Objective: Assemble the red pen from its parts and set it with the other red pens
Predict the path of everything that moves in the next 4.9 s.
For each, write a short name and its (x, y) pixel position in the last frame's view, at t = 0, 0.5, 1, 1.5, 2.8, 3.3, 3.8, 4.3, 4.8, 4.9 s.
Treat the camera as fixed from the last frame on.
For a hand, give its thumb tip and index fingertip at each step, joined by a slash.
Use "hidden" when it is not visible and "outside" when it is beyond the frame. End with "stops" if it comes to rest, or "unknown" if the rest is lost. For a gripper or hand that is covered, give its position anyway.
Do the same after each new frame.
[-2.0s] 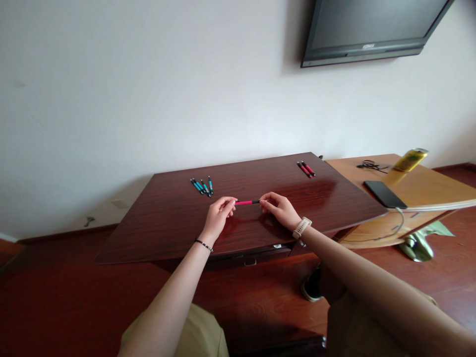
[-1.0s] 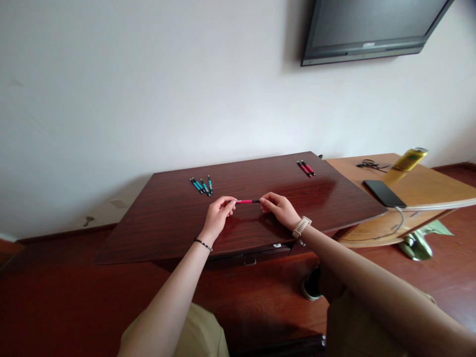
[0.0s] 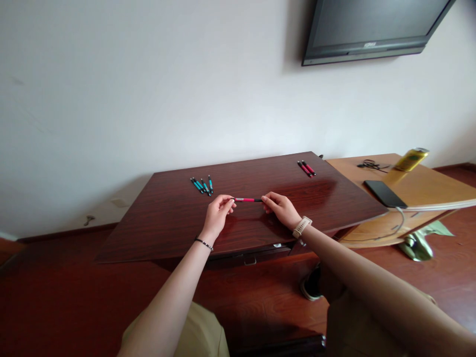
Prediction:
right hand: (263, 198)/(266, 207) (261, 200)/(262, 206) (261, 200)/(263, 205) (265, 197)/(266, 200) (264, 199)/(265, 200) (264, 199)/(265, 199) stops

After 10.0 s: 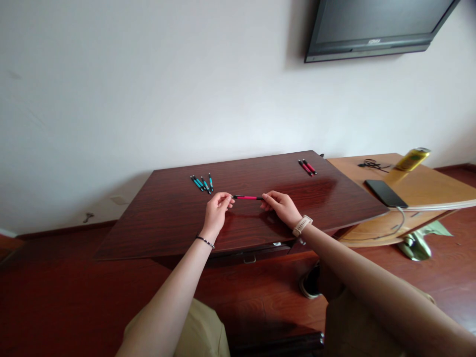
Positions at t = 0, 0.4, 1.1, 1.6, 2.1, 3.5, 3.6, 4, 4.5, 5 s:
red pen with black grip: (250, 198) (250, 197) (250, 197) (250, 198) (249, 198) (250, 199) (250, 199) (252, 198) (259, 186) (263, 183)
left hand: (231, 197)/(231, 198) (231, 197)/(231, 198) (231, 197)/(231, 198) (231, 197)/(231, 198) (231, 197)/(230, 198) (231, 198)/(230, 198) (230, 199)/(230, 197) (233, 204)/(238, 194) (230, 197)/(228, 193) (246, 205)/(225, 180)
right hand: (264, 196)/(264, 203) (263, 198)/(262, 198) (263, 198)/(264, 198) (263, 199)/(262, 196) (264, 196)/(264, 204) (264, 197)/(264, 209) (265, 197)/(264, 205) (266, 195)/(263, 194) (274, 185)/(273, 182) (277, 183)/(276, 181)

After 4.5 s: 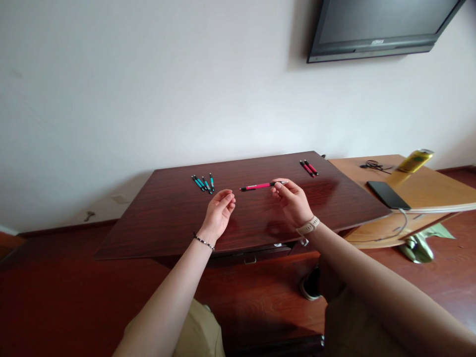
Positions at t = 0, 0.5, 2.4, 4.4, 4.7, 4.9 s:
red pen with black grip: (261, 186) (264, 183) (212, 222) hidden (247, 197) (255, 192)
left hand: (232, 198)/(229, 194) (248, 206)/(227, 180) unknown
right hand: (277, 186)/(275, 183) (279, 184)/(278, 182) (220, 236)/(212, 228) unknown

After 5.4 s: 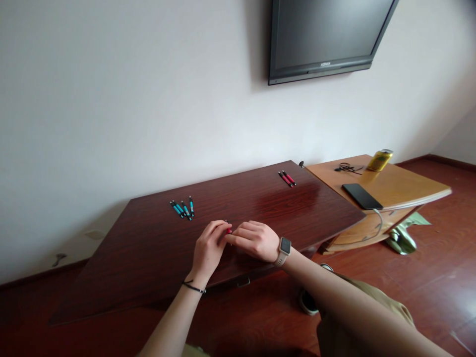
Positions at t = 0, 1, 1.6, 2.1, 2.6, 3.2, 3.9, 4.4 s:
left hand: (226, 233)/(233, 228) (230, 231)/(220, 212) (224, 225)/(209, 209) (224, 226)/(214, 211) (226, 226)/(220, 213) (229, 228)/(224, 215) (231, 229)/(221, 212) (230, 227)/(220, 211)
right hand: (235, 242)/(227, 240) (234, 237)/(228, 217) (231, 247)/(226, 231) (231, 256)/(225, 233) (231, 256)/(224, 238) (234, 256)/(228, 240) (235, 257)/(233, 246) (236, 257)/(228, 243)

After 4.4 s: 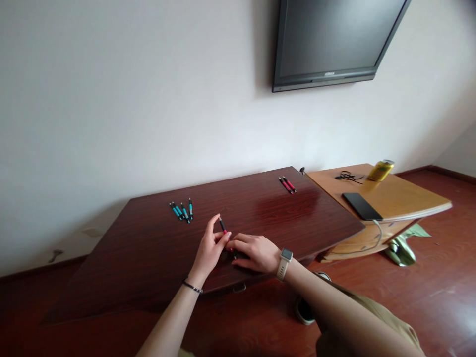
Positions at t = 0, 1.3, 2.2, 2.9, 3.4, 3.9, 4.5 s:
red pen with black grip: (226, 236) (264, 193) (277, 188) stops
left hand: (229, 233)/(220, 216) (263, 184)/(259, 178) (278, 182)/(273, 178) (277, 184)/(274, 181) (279, 180)/(276, 178) stops
right hand: (234, 264)/(226, 249) (268, 220)/(263, 211) (274, 205)/(283, 196) (276, 204)/(285, 197) (273, 204)/(283, 196) stops

